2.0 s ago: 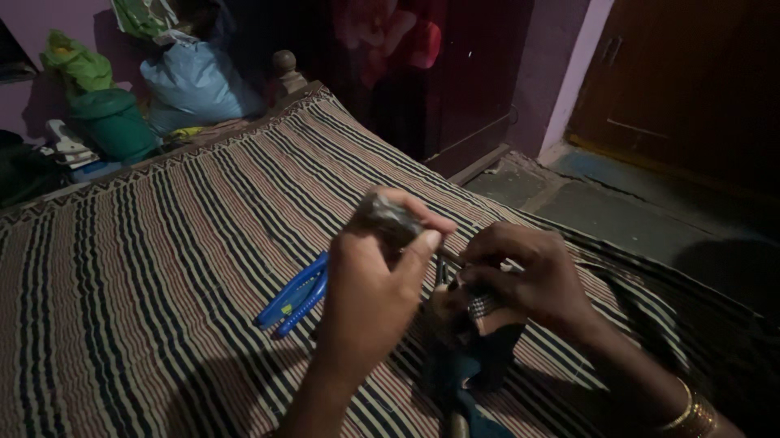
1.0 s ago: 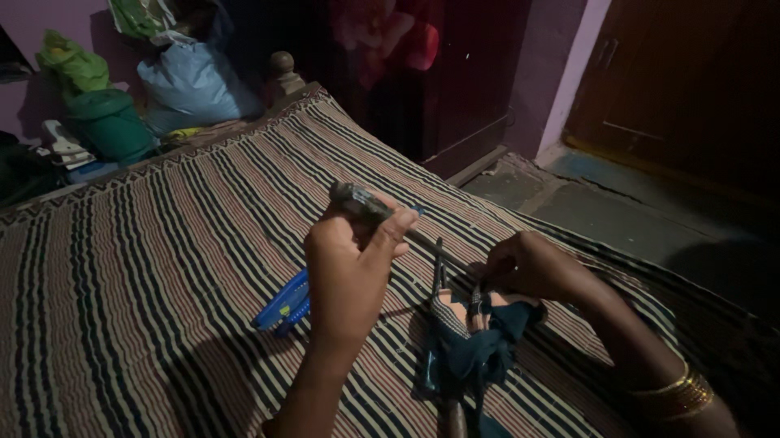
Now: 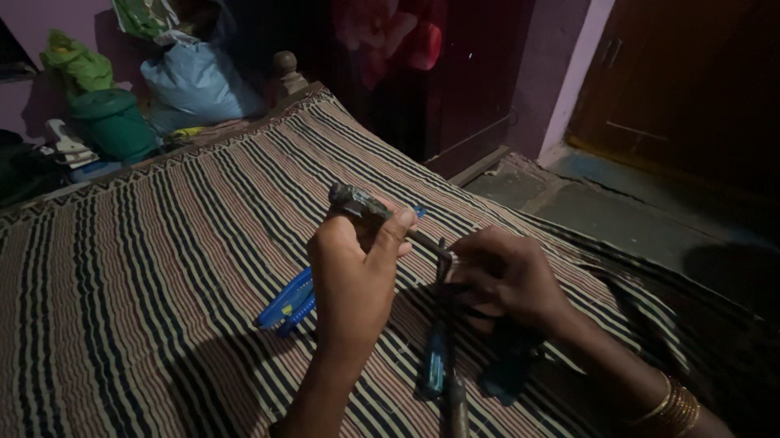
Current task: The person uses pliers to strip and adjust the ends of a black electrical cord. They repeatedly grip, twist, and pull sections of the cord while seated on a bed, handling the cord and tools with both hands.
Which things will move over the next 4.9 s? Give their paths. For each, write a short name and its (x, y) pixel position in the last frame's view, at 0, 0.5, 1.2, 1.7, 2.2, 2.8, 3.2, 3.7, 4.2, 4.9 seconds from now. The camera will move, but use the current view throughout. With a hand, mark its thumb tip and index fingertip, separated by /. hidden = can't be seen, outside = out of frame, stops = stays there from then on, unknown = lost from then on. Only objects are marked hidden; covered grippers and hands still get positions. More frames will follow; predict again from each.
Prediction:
long screwdriver with clear handle: (379, 213) (380, 214) (484, 253) (424, 237) (363, 205) (361, 201) (331, 201) (294, 197) (300, 187) (305, 130)
dark teal and peach knitted cloth: (500, 331) (494, 341) (506, 359) (486, 341) (496, 334) (495, 339) (493, 341) (499, 336) (496, 341) (493, 377)
left hand: (410, 212)/(400, 220) (408, 213)/(397, 222) (510, 267)/(488, 263) (456, 249)/(467, 246) (386, 200)/(396, 205) (380, 198)/(384, 198) (350, 188)/(364, 198) (269, 170)/(291, 178) (376, 203)/(394, 196) (384, 204)/(405, 198)
right hand: (462, 274)/(451, 253) (479, 307)/(475, 277) (509, 257)/(477, 271) (461, 275)/(447, 278) (453, 281)/(461, 293) (458, 275)/(468, 281) (455, 280)/(463, 289) (463, 273)/(459, 292) (454, 274)/(464, 297) (447, 317)/(459, 343)

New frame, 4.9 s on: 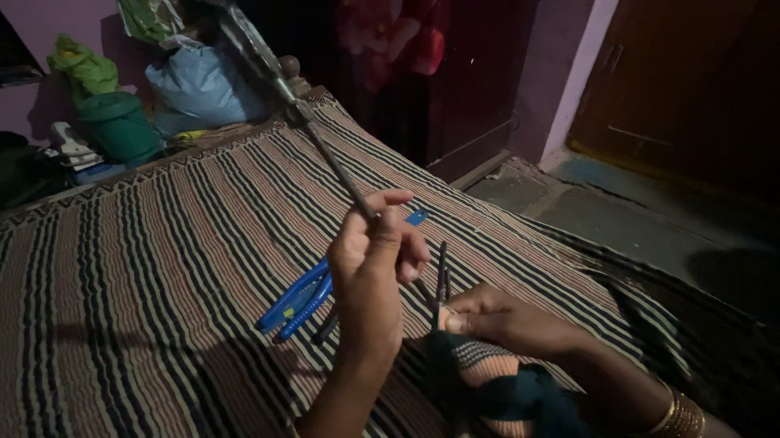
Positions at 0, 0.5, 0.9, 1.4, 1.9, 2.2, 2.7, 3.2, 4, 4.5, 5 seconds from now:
long screwdriver with clear handle: (312, 131) (480, 207) (511, 241) (512, 251) (505, 273) (502, 266) (502, 260) (486, 255) (501, 242) (508, 222) (561, 191)
dark teal and peach knitted cloth: (497, 380) (520, 293) (548, 295) (547, 288) (535, 284) (534, 283) (535, 297) (524, 295) (524, 282) (490, 330) (526, 290)
left hand: (390, 206)/(411, 200) (433, 259)/(437, 260) (467, 278)/(451, 303) (468, 291)/(450, 315) (467, 324)/(456, 322) (456, 309)/(449, 316) (458, 314)/(450, 315) (433, 284)/(414, 312) (466, 290)/(459, 315) (475, 269)/(468, 307) (480, 275)/(485, 303)
right hand: (451, 319)/(462, 345) (544, 210)/(525, 210) (597, 200)/(559, 211) (597, 193)/(568, 202) (584, 188)/(555, 194) (562, 199)/(540, 198) (540, 196)/(530, 207) (567, 193)/(535, 209) (558, 201)/(533, 206) (496, 239)/(475, 255) (547, 198)/(532, 208)

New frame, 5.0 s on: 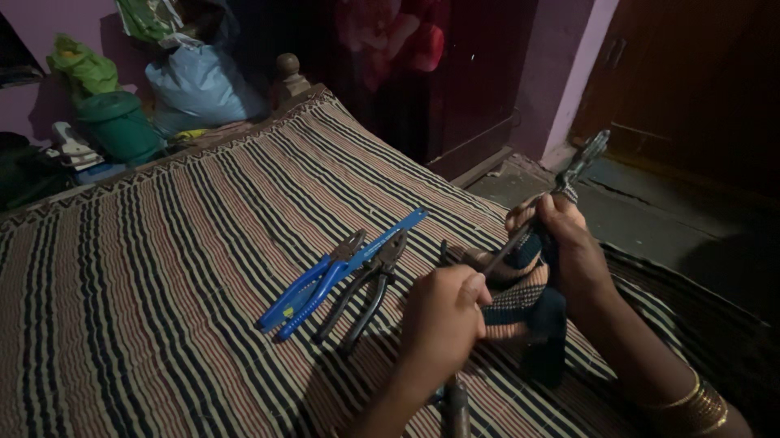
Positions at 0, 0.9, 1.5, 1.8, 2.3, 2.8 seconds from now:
long screwdriver with clear handle: (561, 189) (557, 186) (547, 191) (534, 188) (540, 192) (543, 193)
dark teal and peach knitted cloth: (526, 290) (527, 291) (523, 295) (506, 316) (516, 304) (527, 297)
left hand: (480, 275)/(485, 303) (490, 271)/(496, 305) (494, 281)/(490, 288) (484, 279)/(477, 289) (482, 273)/(482, 298) (478, 279)/(491, 306)
right hand: (547, 196)/(531, 206) (543, 195)/(529, 201) (532, 207)/(519, 216) (501, 234)/(485, 245) (519, 220)/(507, 232) (532, 209)/(522, 218)

